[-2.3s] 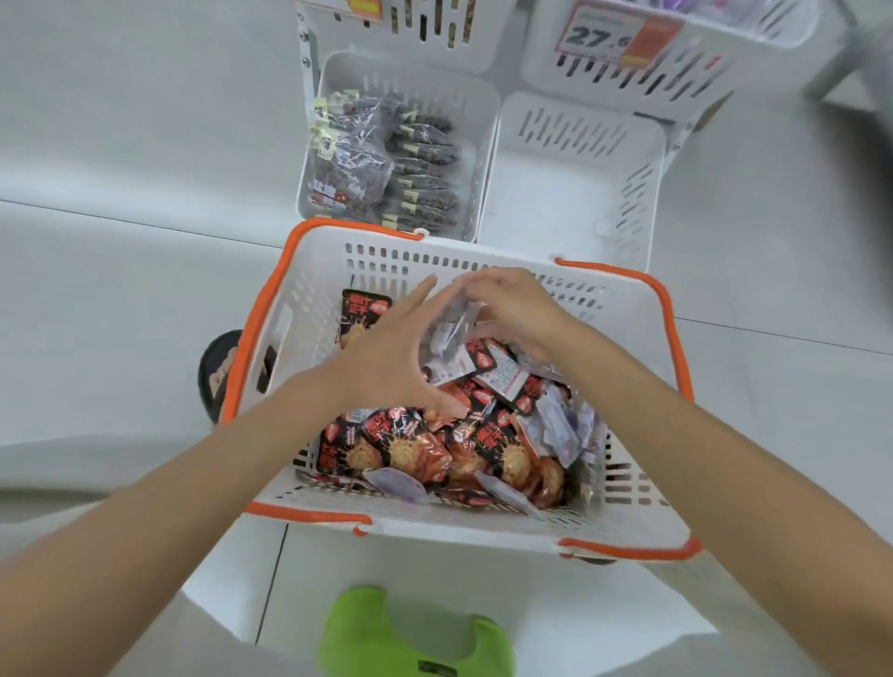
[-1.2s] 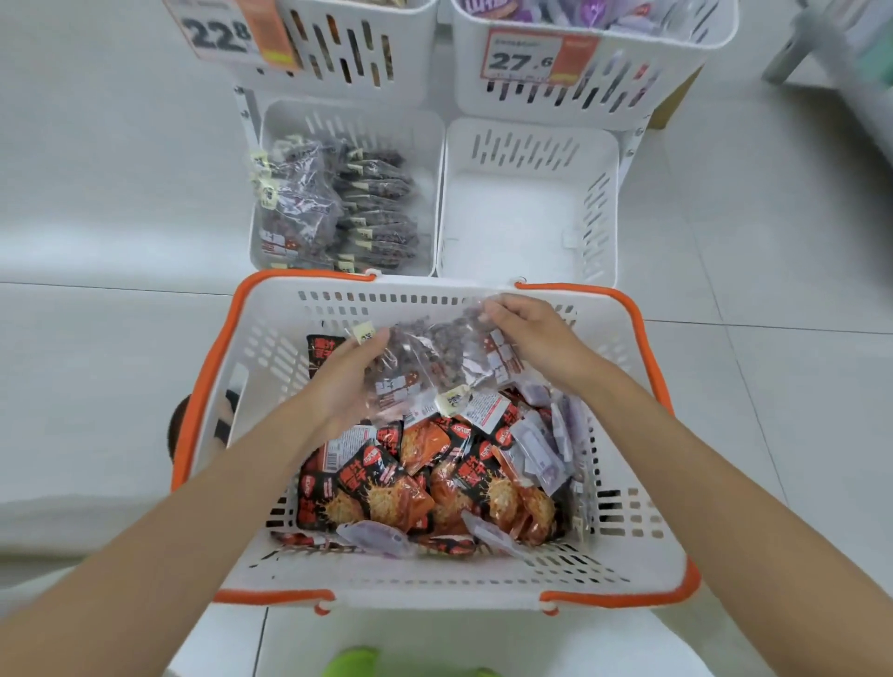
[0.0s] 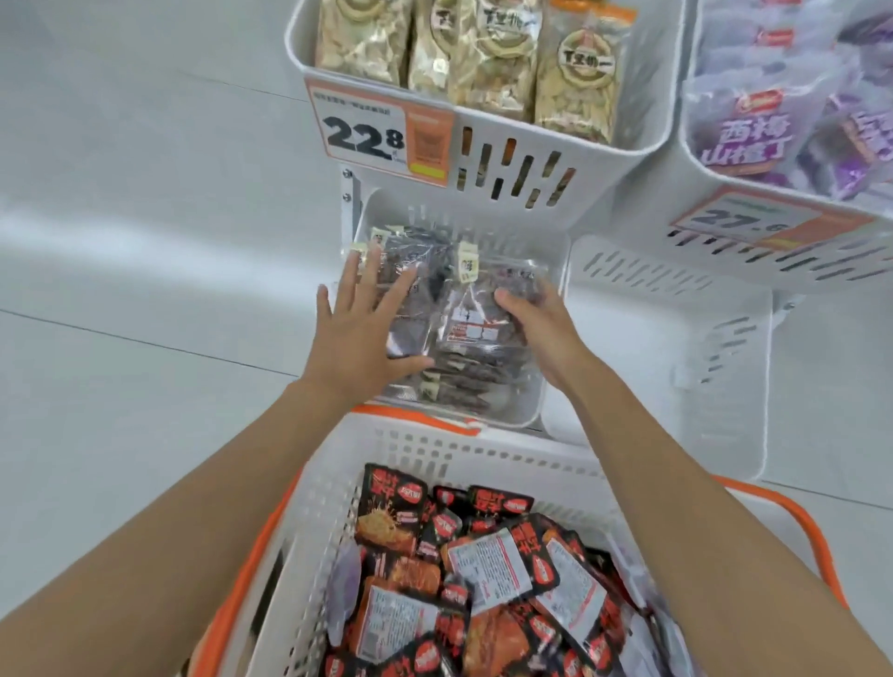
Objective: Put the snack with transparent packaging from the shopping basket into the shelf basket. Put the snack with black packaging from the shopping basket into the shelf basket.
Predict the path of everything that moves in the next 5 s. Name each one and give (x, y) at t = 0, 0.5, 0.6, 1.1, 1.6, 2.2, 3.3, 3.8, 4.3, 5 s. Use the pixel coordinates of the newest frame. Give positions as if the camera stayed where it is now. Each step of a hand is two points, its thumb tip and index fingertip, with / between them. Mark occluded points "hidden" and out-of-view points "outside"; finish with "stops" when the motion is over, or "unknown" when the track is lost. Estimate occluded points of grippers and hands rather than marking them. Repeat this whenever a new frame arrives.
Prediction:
clear packet of dark snack: (486, 307) (483, 288) stops
black and orange snack packet: hidden hidden hidden hidden (584, 620) (485, 589) (370, 538) (541, 472) (615, 376) (576, 421)
black and orange snack packet: hidden hidden hidden hidden hidden hidden (466, 617) (551, 481) (615, 381) (572, 414)
left hand: (435, 356)/(411, 266) (424, 344)/(390, 280) (424, 344)/(390, 276) (409, 374)/(386, 276) (448, 403)/(427, 330) (469, 598)/(464, 579) (394, 567)/(354, 506) (534, 557)/(545, 479) (548, 394)/(542, 357) (572, 411)/(567, 379)
right hand: (488, 293)/(511, 281) (451, 321)/(520, 259) (450, 330)/(496, 264) (453, 341)/(477, 274) (518, 473)/(525, 408) (497, 576)/(483, 526) (493, 628)/(488, 625) (578, 500)/(627, 388) (625, 386)/(632, 386) (601, 421)/(601, 390)

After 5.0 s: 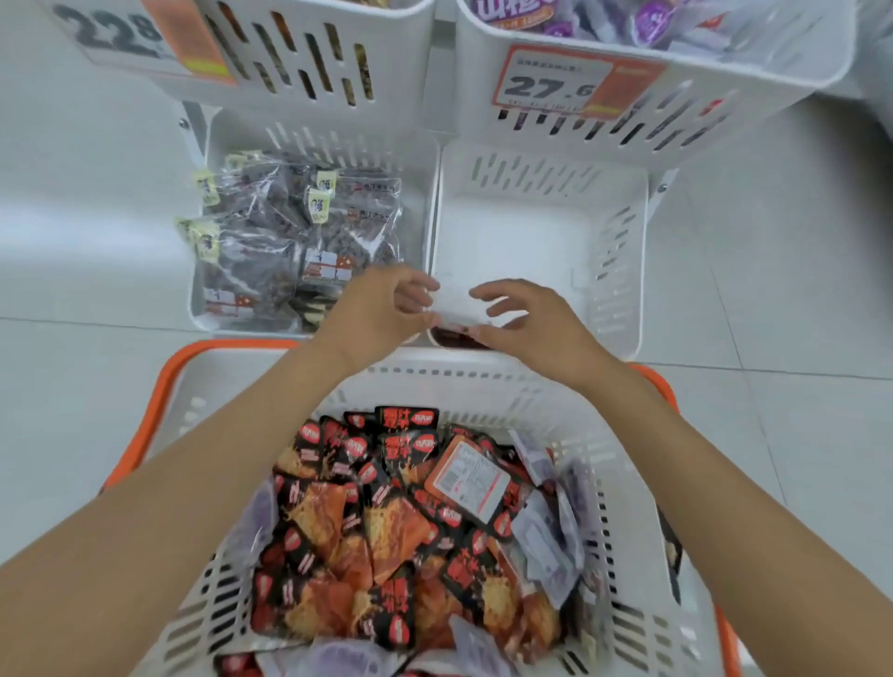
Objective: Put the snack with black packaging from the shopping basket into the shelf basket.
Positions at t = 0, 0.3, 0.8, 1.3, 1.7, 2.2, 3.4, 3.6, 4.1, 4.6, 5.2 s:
purple and white snack packet: (533, 456) (536, 459) (494, 480) (402, 450) (397, 397) (274, 297) outside outside stops
purple and white snack packet: (547, 551) (547, 551) (547, 551) (524, 453) (435, 430) (494, 392) outside outside outside outside outside
left hand: (441, 319)/(437, 290) (422, 423)/(420, 393) (486, 529)/(485, 489) (401, 478)/(398, 438) (364, 431)/(413, 415) (282, 336)/(275, 296) (534, 11)/outside (543, 4)/outside (552, 4)/outside outside (408, 485)/(400, 429)
right hand: (468, 325)/(468, 295) (534, 487)/(530, 454) (526, 497)/(528, 427) (546, 454)/(540, 417) (428, 458)/(415, 379) (517, 414)/(524, 352) outside outside outside outside (508, 502)/(528, 452)

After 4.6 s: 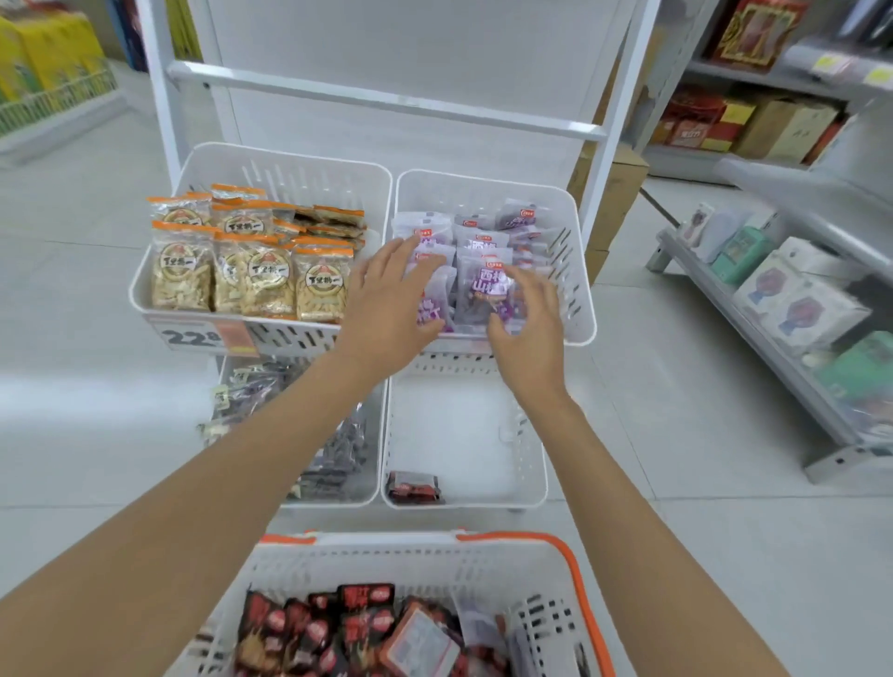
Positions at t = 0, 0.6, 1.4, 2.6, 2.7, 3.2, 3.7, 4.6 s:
purple and white snack packet: (477, 624) (472, 624) outside (496, 285) (487, 298) (477, 288) (493, 300) hidden
purple and white snack packet: outside outside outside (512, 289) (494, 304) (482, 294) (502, 305) (502, 305)
purple and white snack packet: hidden hidden (501, 654) (501, 654) (501, 654) (501, 654) (501, 654) (354, 656)
left hand: (442, 320)/(440, 254) (363, 638)/(357, 587) outside/(349, 670) (434, 320)/(423, 254) (431, 314)/(428, 252) (444, 321)/(431, 252) (470, 362)/(471, 291) (328, 609)/(358, 652)
right hand: (494, 317)/(506, 266) (455, 653)/(472, 601) outside (502, 298)/(518, 274) (478, 312)/(513, 270) (484, 298)/(509, 247) (500, 364)/(535, 287) (397, 652)/(378, 649)

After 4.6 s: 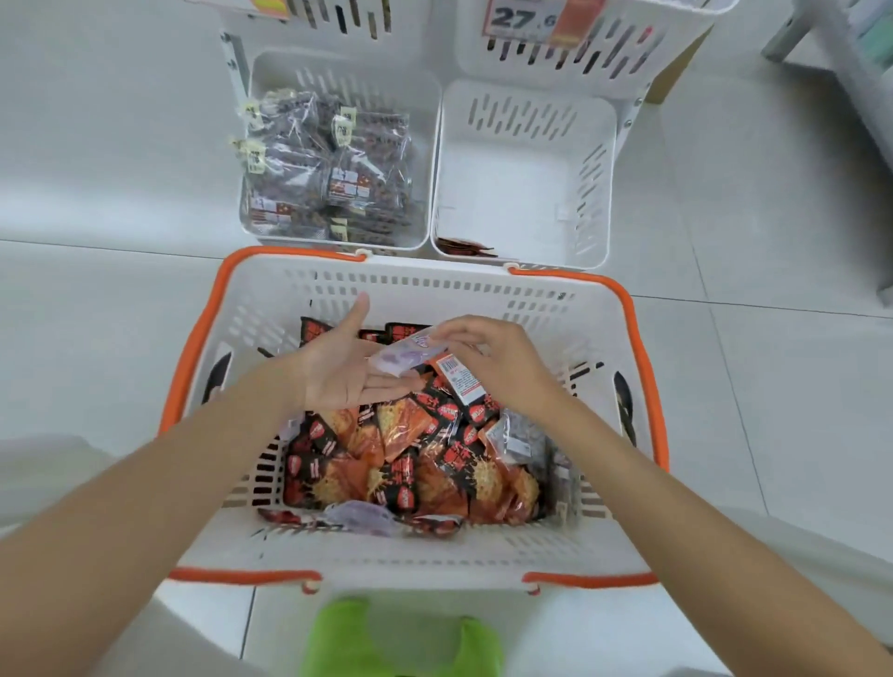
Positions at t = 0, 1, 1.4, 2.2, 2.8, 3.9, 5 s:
purple and white snack packet: (409, 352) (334, 337) (381, 365) (424, 379) (399, 331) outside outside
purple and white snack packet: hidden (371, 336) (390, 366) (427, 380) (403, 334) outside outside
purple and white snack packet: (363, 518) hidden hidden (326, 375) (390, 327) outside outside
left hand: (384, 307)/(411, 355) (346, 331)/(358, 328) (377, 360)/(398, 361) (331, 370)/(331, 346) (428, 355)/(395, 307) outside outside
right hand: (450, 346)/(432, 341) (380, 327)/(388, 318) (376, 374)/(382, 340) (417, 371)/(421, 357) (390, 308)/(414, 307) outside outside

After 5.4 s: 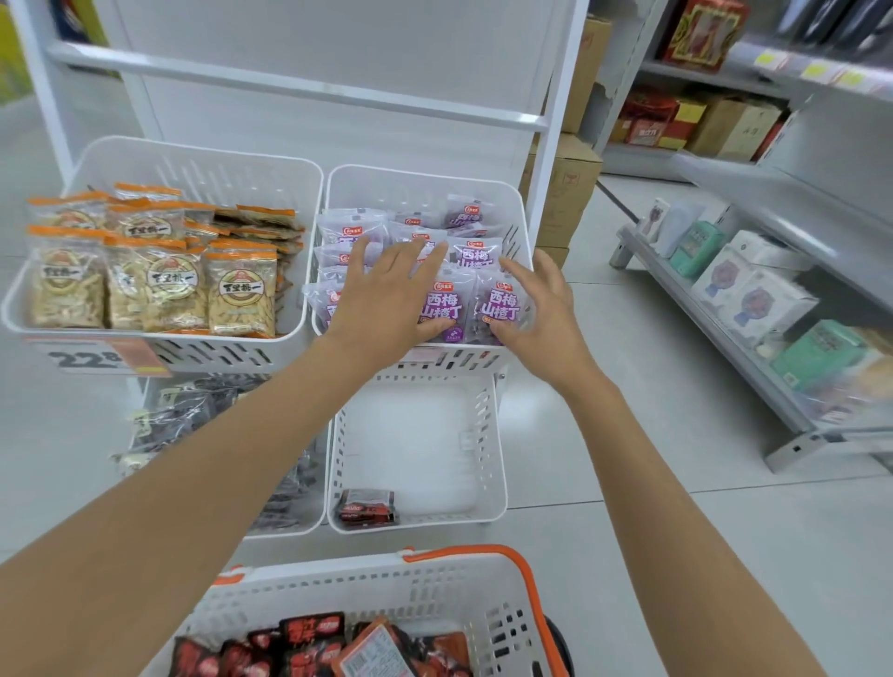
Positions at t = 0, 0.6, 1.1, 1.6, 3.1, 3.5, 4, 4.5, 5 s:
black and orange snack packet: (374, 653) (374, 653) (295, 674) outside (328, 539) (380, 457) (367, 499) stops
black and orange snack packet: hidden hidden outside outside (326, 580) (376, 456) (363, 490) stops
black and orange snack packet: hidden hidden hidden hidden outside outside outside outside (242, 673)
left hand: (448, 317)/(437, 241) (308, 645)/(306, 605) outside outside (321, 635)/(332, 543) (342, 508)/(339, 466) (332, 502)/(332, 460) (277, 665)/(285, 630) outside/(271, 668)
right hand: (493, 322)/(503, 261) outside/(386, 642) outside/(286, 662) outside/(344, 666) (329, 603)/(322, 527) (377, 485)/(379, 460) (356, 507)/(363, 463) outside/(354, 636) (309, 643)/(306, 633)

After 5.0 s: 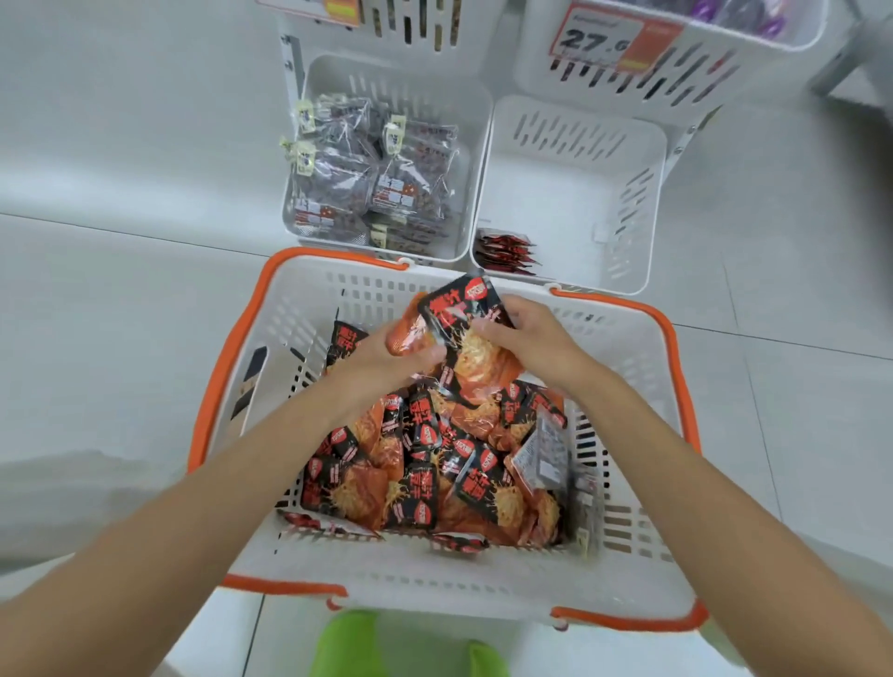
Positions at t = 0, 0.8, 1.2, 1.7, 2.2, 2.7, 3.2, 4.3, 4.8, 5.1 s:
black and orange snack packet: (414, 329) (392, 333) (343, 331) (361, 325) (363, 317) (458, 280) (559, 179) (512, 228) stops
black and orange snack packet: (472, 335) (407, 392) (359, 383) (374, 370) (368, 364) (466, 304) (550, 189) (513, 219) stops
black and orange snack packet: hidden hidden (463, 399) (383, 387) (382, 374) (472, 320) (540, 203) (514, 211) stops
clear packet of dark snack: (544, 456) (544, 456) (544, 456) (544, 456) (544, 456) (544, 456) (544, 456) (544, 456) (533, 457) (501, 384)
left hand: (453, 358)/(436, 335) (420, 385)/(422, 360) (369, 355)/(367, 352) (393, 387)/(390, 362) (390, 369)/(384, 354) (503, 371)/(497, 327) (525, 235)/(534, 194) (513, 237)/(506, 187) (477, 371)/(471, 330) (511, 400)/(493, 390)
right hand: (473, 321)/(468, 316) (428, 382)/(446, 340) (479, 398)/(480, 383) (422, 374)/(440, 345) (460, 337)/(452, 336) (472, 285)/(508, 244) (564, 210)/(557, 176) (540, 248)/(552, 214) (549, 439)/(538, 411) (555, 411)/(552, 378)

